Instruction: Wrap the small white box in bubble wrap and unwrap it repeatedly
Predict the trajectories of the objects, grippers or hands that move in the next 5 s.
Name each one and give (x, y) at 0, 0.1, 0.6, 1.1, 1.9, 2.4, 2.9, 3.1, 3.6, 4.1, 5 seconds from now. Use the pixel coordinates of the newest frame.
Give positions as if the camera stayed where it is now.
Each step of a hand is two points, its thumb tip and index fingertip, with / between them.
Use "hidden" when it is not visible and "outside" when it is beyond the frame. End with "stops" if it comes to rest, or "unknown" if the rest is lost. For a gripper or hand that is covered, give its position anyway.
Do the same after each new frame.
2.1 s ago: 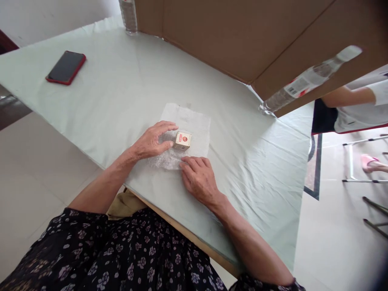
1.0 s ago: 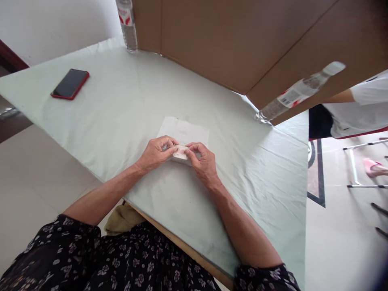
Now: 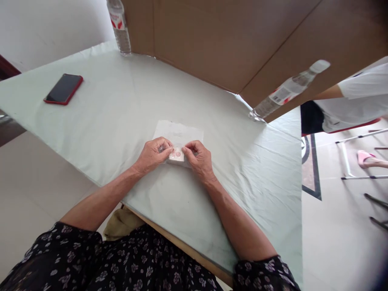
translucent bubble wrap sheet: (178, 143) (178, 143) (179, 143) (177, 143) (179, 143) (185, 144) (189, 143) (189, 142) (188, 147) (186, 146) (179, 141)
left hand: (174, 149)/(169, 153) (173, 149)/(169, 153) (170, 149)/(167, 144) (154, 148)/(149, 141) (167, 155)/(160, 154) (169, 152)/(166, 149) (172, 156)/(175, 153) (173, 155)/(176, 153) (176, 156)/(178, 154) (175, 157)/(178, 155) (178, 158)/(183, 142)
right hand: (184, 147)/(185, 149) (188, 146)/(189, 147) (175, 159)/(171, 156) (172, 158)/(169, 155) (171, 157)/(169, 155) (169, 160)/(171, 154) (179, 158)/(176, 161) (186, 156)/(182, 159) (201, 162)/(206, 152) (192, 152)/(202, 138) (183, 154)/(183, 134)

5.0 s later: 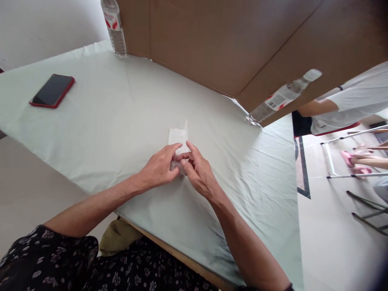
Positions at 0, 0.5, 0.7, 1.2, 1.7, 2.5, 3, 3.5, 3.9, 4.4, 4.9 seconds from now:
small white box with red print: (182, 164) (181, 165) (181, 165) (180, 164) (179, 164) (178, 164) (178, 165) (175, 172) (179, 168) stops
translucent bubble wrap sheet: (178, 148) (179, 149) (179, 149) (180, 151) (180, 150) (181, 151) (178, 162) (175, 171) (179, 165) (179, 157) (179, 157)
left hand: (177, 165)/(182, 149) (176, 162)/(181, 148) (175, 161)/(184, 148) (176, 161)/(181, 157) (176, 160)/(181, 157) (175, 160)/(177, 156) (175, 160)/(174, 144) (165, 174)/(174, 160) (176, 164)/(175, 161) (179, 160)/(178, 142) (181, 162)/(175, 138)
right hand: (182, 162)/(182, 140) (188, 157)/(182, 138) (186, 150)/(183, 135) (187, 144)/(190, 135) (176, 137)/(181, 140) (178, 137)/(178, 139) (182, 162)/(174, 160) (179, 176)/(170, 167) (183, 165)/(176, 156) (180, 160)/(184, 141) (178, 164)/(177, 154)

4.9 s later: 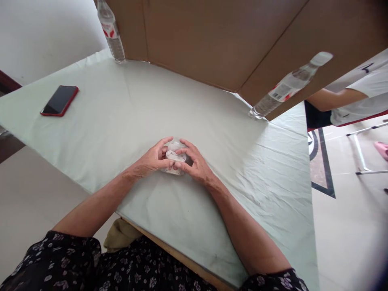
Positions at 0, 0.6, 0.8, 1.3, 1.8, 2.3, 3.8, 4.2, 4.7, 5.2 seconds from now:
small white box with red print: (174, 167) (174, 165) (173, 166) (172, 166) (172, 165) (170, 163) (176, 160) stops
left hand: (176, 161)/(172, 138) (176, 159)/(172, 138) (176, 159)/(174, 139) (175, 160)/(175, 141) (171, 161)/(173, 140) (172, 157)/(174, 143) (172, 169)/(176, 141) (171, 166)/(176, 141) stops
right hand: (174, 163)/(174, 153) (177, 159)/(183, 143) (177, 159)/(181, 144) (175, 162)/(178, 147) (179, 146)/(177, 146) (176, 147)/(178, 151) (175, 170)/(182, 143) (177, 167)/(182, 147) (174, 170)/(178, 150) (176, 170)/(187, 142)

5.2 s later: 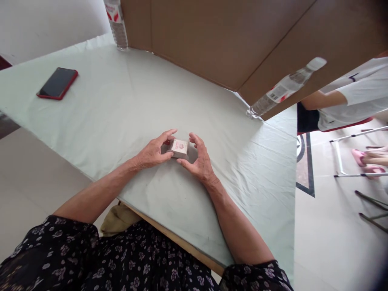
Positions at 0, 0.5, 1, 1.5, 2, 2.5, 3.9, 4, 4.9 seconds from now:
small white box with red print: (179, 148) (178, 150) (176, 149) (176, 150) (178, 149) (178, 160) stops
translucent bubble wrap sheet: (179, 148) (178, 150) (177, 149) (178, 149) (180, 146) (184, 149) (189, 146) (189, 145) (184, 138)
left hand: (171, 154)/(177, 130) (171, 156)/(177, 131) (169, 154)/(174, 129) (173, 155)/(178, 132) (173, 157)/(179, 131) (172, 158)/(179, 130) (170, 145)/(175, 135) (172, 146)/(174, 135) (156, 133)/(156, 129)
right hand: (176, 160)/(189, 133) (178, 158)/(186, 135) (181, 151)/(180, 145) (182, 143)/(180, 146) (185, 131)/(184, 134) (191, 119)/(190, 123) (201, 140)/(200, 145) (203, 141)/(202, 146) (209, 137)/(209, 138)

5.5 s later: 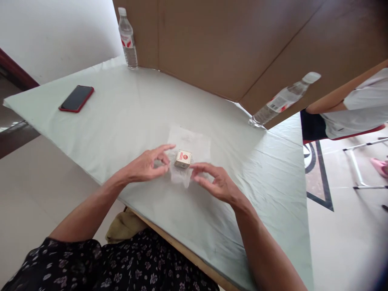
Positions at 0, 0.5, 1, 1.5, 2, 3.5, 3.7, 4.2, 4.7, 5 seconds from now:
small white box with red print: (183, 159) (184, 160) (228, 165) (230, 165) (228, 166) (181, 160) (181, 160) (181, 160) (183, 164) (184, 169)
translucent bubble wrap sheet: (188, 154) (184, 161) (182, 159) (183, 158) (179, 162) (179, 162) (179, 162) (182, 148) (186, 152) (188, 156)
left hand: (167, 168)/(174, 147) (165, 153)/(165, 138) (159, 151)/(164, 141) (169, 164)/(173, 151) (170, 177)/(173, 153) (161, 185)/(165, 165) (159, 191)/(166, 175) (175, 160)/(173, 160) (180, 158)/(176, 162) (181, 162)/(178, 166)
right hand: (194, 176)/(188, 168) (186, 166)/(186, 149) (220, 170)/(220, 154) (185, 180)/(185, 160) (228, 170)/(232, 159) (184, 186)/(183, 170) (183, 192)/(178, 187) (190, 157)/(189, 160) (189, 158)/(188, 161) (191, 162)/(190, 165)

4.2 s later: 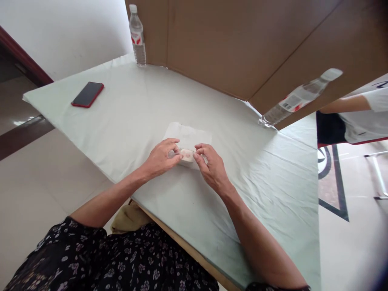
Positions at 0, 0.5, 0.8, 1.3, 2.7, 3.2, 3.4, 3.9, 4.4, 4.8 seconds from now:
small white box with red print: (187, 156) (188, 162) (188, 166) (188, 166) hidden hidden hidden hidden hidden (191, 169)
translucent bubble wrap sheet: (187, 145) (192, 149) (194, 153) (193, 153) (190, 155) (191, 156) (193, 156) (199, 156) (207, 158) (203, 162)
left hand: (180, 157)/(178, 157) (185, 156)/(181, 159) (186, 159)/(182, 163) (186, 159)/(182, 162) (166, 155)/(163, 149) (176, 162)/(168, 161) (178, 164)/(174, 162) (178, 161)/(175, 158) (182, 166)/(188, 165) (188, 169)/(192, 166)
right hand: (195, 155)/(194, 157) (194, 156)/(193, 159) (195, 159)/(195, 162) (195, 159)/(194, 162) (182, 170)/(180, 162) (181, 169)/(180, 163) (181, 169)/(180, 164) (179, 170)/(181, 165) (187, 174)/(186, 169) (216, 177)/(219, 170)

